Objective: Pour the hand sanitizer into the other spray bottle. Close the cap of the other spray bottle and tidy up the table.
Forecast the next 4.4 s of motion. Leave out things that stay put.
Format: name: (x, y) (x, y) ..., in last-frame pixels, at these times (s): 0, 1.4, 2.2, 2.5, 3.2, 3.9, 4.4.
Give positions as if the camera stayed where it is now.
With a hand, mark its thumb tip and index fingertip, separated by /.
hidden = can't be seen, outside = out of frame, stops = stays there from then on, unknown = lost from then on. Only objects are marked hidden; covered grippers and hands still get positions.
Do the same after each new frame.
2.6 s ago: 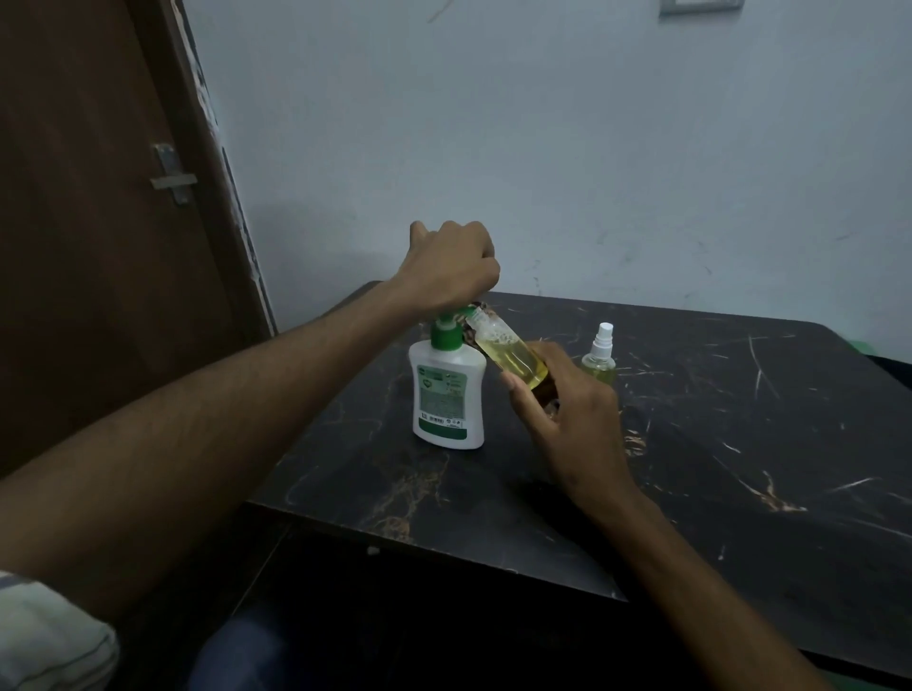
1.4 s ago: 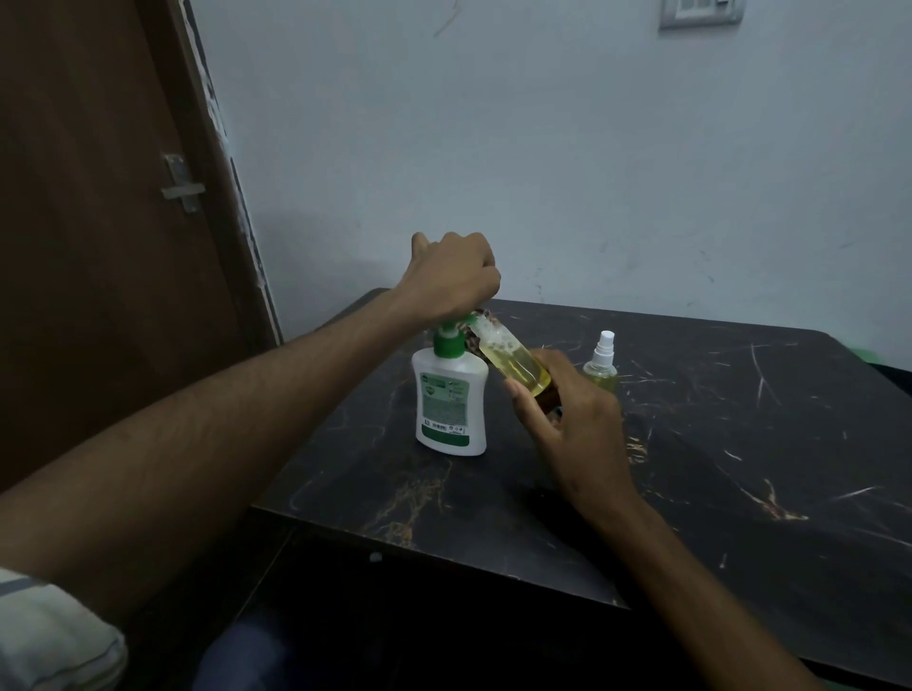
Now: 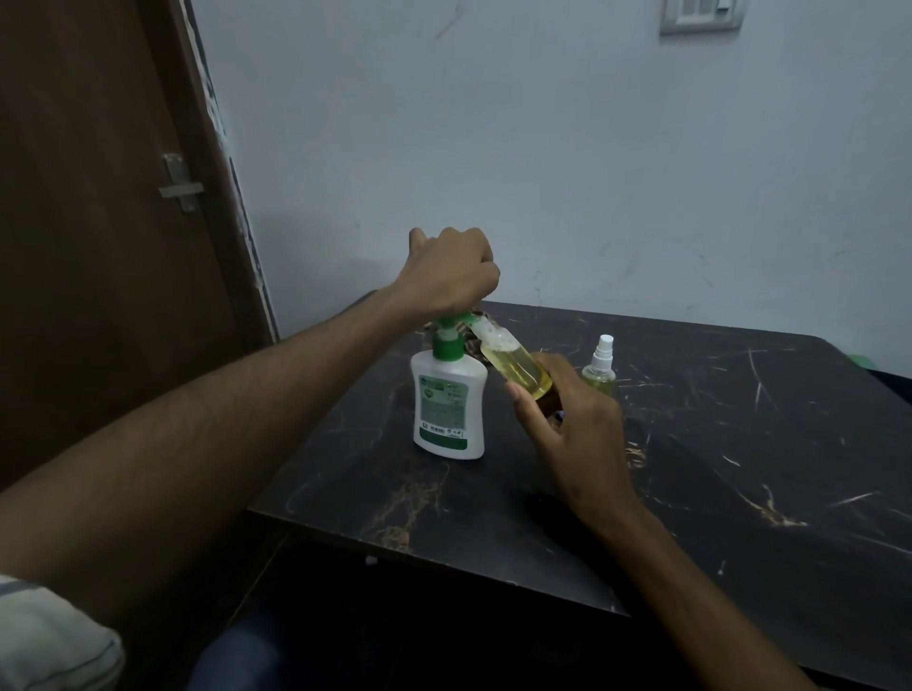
small clear spray bottle (blue-cap type): (514, 362) (515, 361) (520, 361) (522, 360) (529, 360) (544, 385) (549, 454)
left hand: (478, 276)/(481, 283) (479, 276)/(480, 287) (474, 262)/(476, 275) (474, 262)/(476, 273) (461, 253)/(471, 275) (489, 380)/(486, 377) (559, 474)/(548, 435)
right hand: (517, 381)/(522, 361) (515, 381)/(520, 361) (514, 383)/(519, 374) (512, 383)/(518, 380) (517, 380)/(524, 379) (536, 410)/(533, 398) (552, 487)/(541, 459)

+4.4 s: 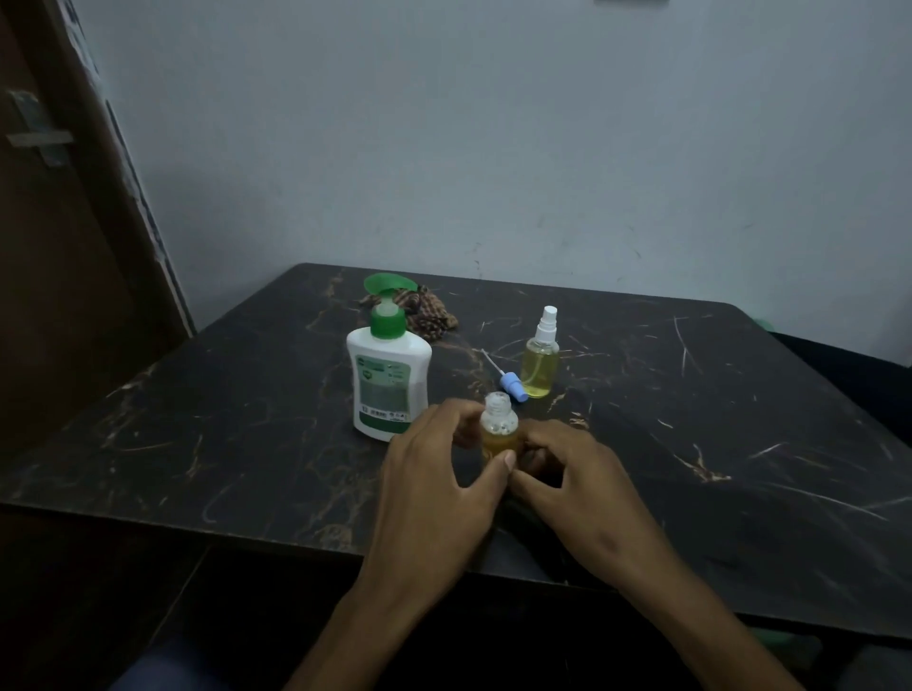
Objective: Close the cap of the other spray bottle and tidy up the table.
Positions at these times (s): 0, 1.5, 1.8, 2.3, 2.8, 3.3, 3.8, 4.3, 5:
small clear spray bottle (blue-cap type): (499, 433) (503, 444) (503, 445) (501, 446) stops
blue spray cap with dip tube: (513, 385) hidden (547, 408) (590, 429) (658, 408) (563, 379) (504, 405) (510, 408) (501, 406)
left hand: (510, 453)/(498, 414) (515, 463)/(504, 437) (515, 463)/(504, 436) (518, 462)/(504, 431) (520, 466)/(505, 436) stops
right hand: (502, 466)/(490, 439) (509, 402)/(509, 392) (522, 413)/(538, 398) (580, 432)/(584, 419) (640, 441)/(633, 399) (566, 398)/(541, 390) (517, 409)/(480, 406) (518, 412)/(490, 412) (489, 422)/(486, 399)

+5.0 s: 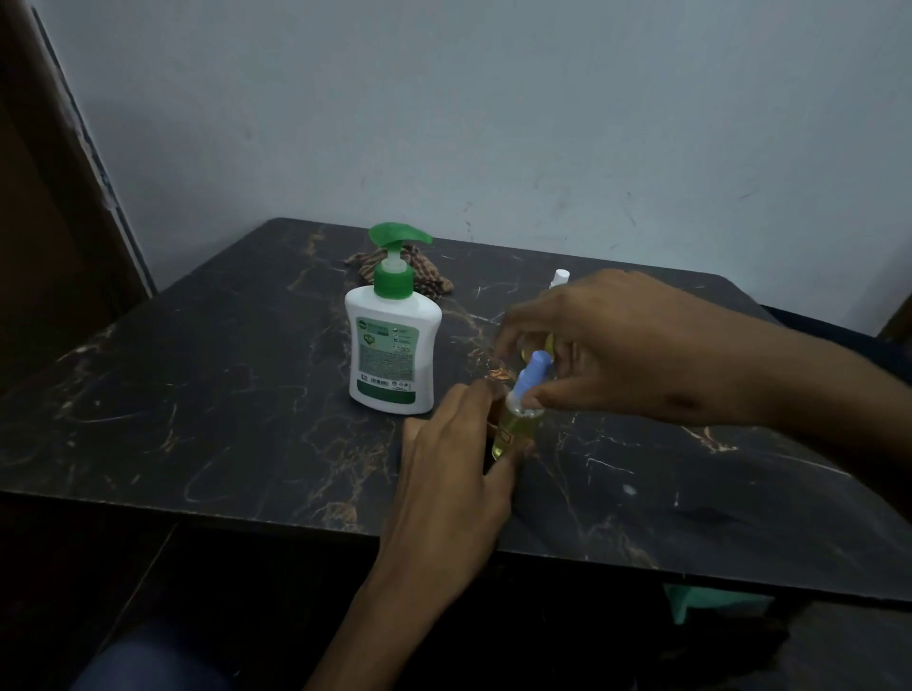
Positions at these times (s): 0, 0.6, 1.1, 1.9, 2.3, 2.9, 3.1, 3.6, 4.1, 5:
small clear spray bottle (blue-cap type): (517, 425) (516, 426) (515, 425) (519, 425) (516, 412) (517, 337) (515, 329) (515, 327) (516, 327) (524, 328)
blue spray cap with dip tube: (532, 375) (532, 373) (532, 367) (531, 377) (528, 371) (520, 299) (519, 291) (520, 290) (519, 289) (530, 287)
left hand: (529, 441)/(522, 410) (528, 440)/(522, 401) (530, 439)/(521, 388) (530, 441)/(525, 411) (529, 430)/(525, 396) (520, 349)/(498, 320) (517, 340)/(502, 319) (519, 338)/(514, 317) (516, 346)/(501, 308) (369, 400)/(330, 336)
right hand: (514, 393)/(509, 367) (500, 388)/(527, 369) (490, 377)/(549, 373) (522, 400)/(536, 392) (562, 407)/(564, 379) (542, 358)/(560, 325) (541, 354)/(555, 329) (540, 351)/(554, 327) (538, 351)/(555, 324) (447, 405)/(470, 348)

